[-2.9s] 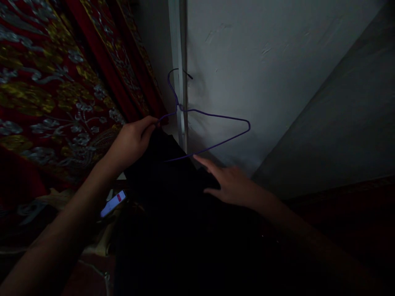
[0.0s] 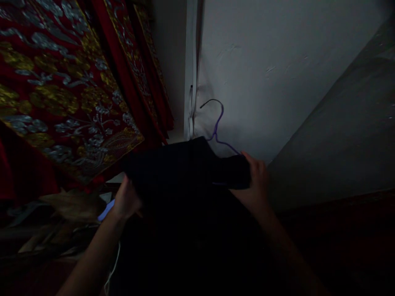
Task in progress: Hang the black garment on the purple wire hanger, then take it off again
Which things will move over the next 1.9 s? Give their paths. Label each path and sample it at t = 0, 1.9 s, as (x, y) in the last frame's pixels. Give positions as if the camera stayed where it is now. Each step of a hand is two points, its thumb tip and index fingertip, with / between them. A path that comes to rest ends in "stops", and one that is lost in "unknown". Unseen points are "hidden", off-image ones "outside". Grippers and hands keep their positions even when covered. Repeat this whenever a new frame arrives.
black garment: (188, 210) (184, 202)
purple wire hanger: (214, 145) (198, 131)
right hand: (226, 178)/(239, 150) (198, 211)/(198, 218)

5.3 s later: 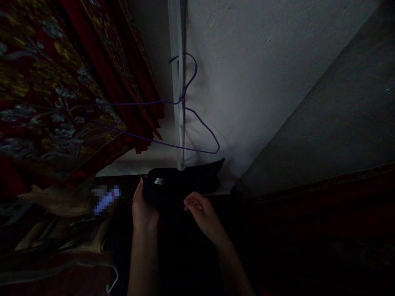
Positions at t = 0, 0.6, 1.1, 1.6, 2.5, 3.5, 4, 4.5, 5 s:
black garment: (179, 222) (187, 236) (202, 219) (193, 215) (195, 206) (203, 202) (203, 202) (201, 193) (225, 201)
purple wire hanger: (180, 118) (180, 118) (180, 118) (180, 118) (207, 113) (191, 113) (182, 115) (187, 113) (229, 90)
left hand: (147, 179)/(154, 178) (178, 185)/(181, 183) (179, 186)/(178, 194) (171, 194)/(174, 193) (149, 152)/(143, 158) (153, 129)/(158, 127) (149, 120)/(150, 118) (138, 127)/(140, 128) (149, 106)/(154, 103)
right hand: (185, 201)/(185, 206) (186, 193)/(197, 202) (195, 147)/(190, 136) (193, 143)/(190, 147) (226, 146)/(236, 157) unknown

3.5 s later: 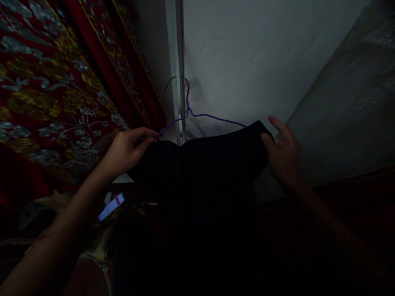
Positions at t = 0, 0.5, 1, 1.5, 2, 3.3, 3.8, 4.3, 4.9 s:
black garment: (201, 206) (201, 207) (200, 198) (217, 203) (162, 228) (186, 185) (181, 187) (185, 184) (182, 191)
purple wire hanger: (189, 126) (182, 126) (186, 125) (219, 107) (121, 192) (174, 124) (173, 124) (176, 123) (175, 121)
left hand: (156, 140)/(160, 138) (153, 132)/(154, 130) (144, 137)/(145, 138) (153, 123)/(157, 119) (120, 198)/(131, 199) unknown

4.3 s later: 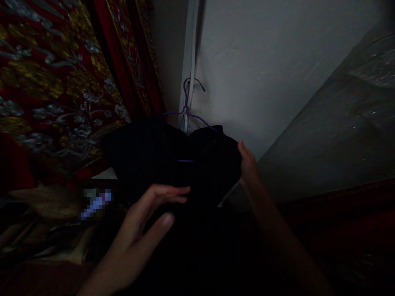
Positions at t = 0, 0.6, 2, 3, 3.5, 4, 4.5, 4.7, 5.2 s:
black garment: (182, 185) (179, 192) (180, 182) (182, 192) (175, 186) (176, 200) (180, 245) (178, 243) (173, 221)
left hand: (172, 196)/(171, 183) (176, 205)/(180, 204) (184, 195)/(182, 185) (180, 142)/(180, 142) (150, 120)/(152, 122) (134, 184)/(138, 183) (181, 193)/(182, 192) (171, 191)/(173, 186) (147, 198)/(144, 197)
right hand: (237, 141)/(229, 144) (236, 164)/(245, 160) (191, 139)/(186, 148) (186, 147)/(184, 156) (182, 162)/(180, 171) (182, 195)/(180, 206) (176, 206)/(173, 195) (181, 201)/(171, 197) (196, 147)/(193, 148)

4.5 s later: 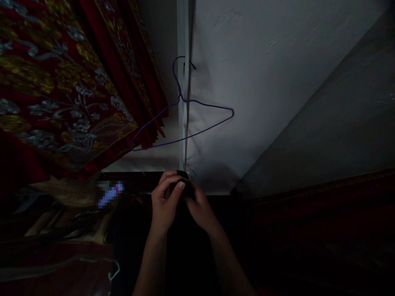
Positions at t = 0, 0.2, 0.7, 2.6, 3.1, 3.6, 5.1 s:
black garment: (185, 230) (183, 229) (178, 208) (192, 197) (187, 190) (193, 183) (171, 203)
purple wire hanger: (183, 113) (183, 113) (183, 113) (179, 109) (178, 108) (171, 99) (182, 124)
left hand: (183, 182)/(184, 181) (174, 180)/(177, 175) (153, 187)/(150, 186) (161, 114)/(157, 111) (174, 149)/(174, 133) (161, 138)/(162, 126) unknown
right hand: (181, 195)/(177, 184) (185, 190)/(174, 186) (199, 135)/(196, 137) unknown

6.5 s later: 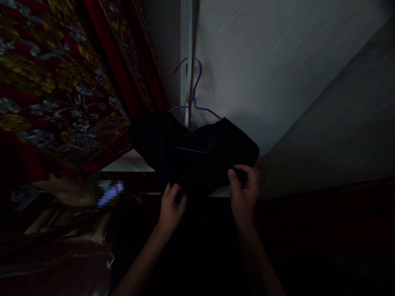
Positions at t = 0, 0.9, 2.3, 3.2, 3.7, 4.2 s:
black garment: (197, 185) (195, 186) (189, 191) (178, 186) (181, 220) (185, 240)
left hand: (183, 192)/(183, 193) (189, 201)/(189, 202) (194, 136)/(197, 140) (125, 168)/(128, 167) (153, 180)/(157, 180) (179, 185)/(184, 177)
right hand: (232, 170)/(235, 167) (190, 193)/(193, 202) (199, 141)/(201, 156) (179, 190)/(179, 200) (187, 189)/(186, 193) (178, 207)/(174, 204)

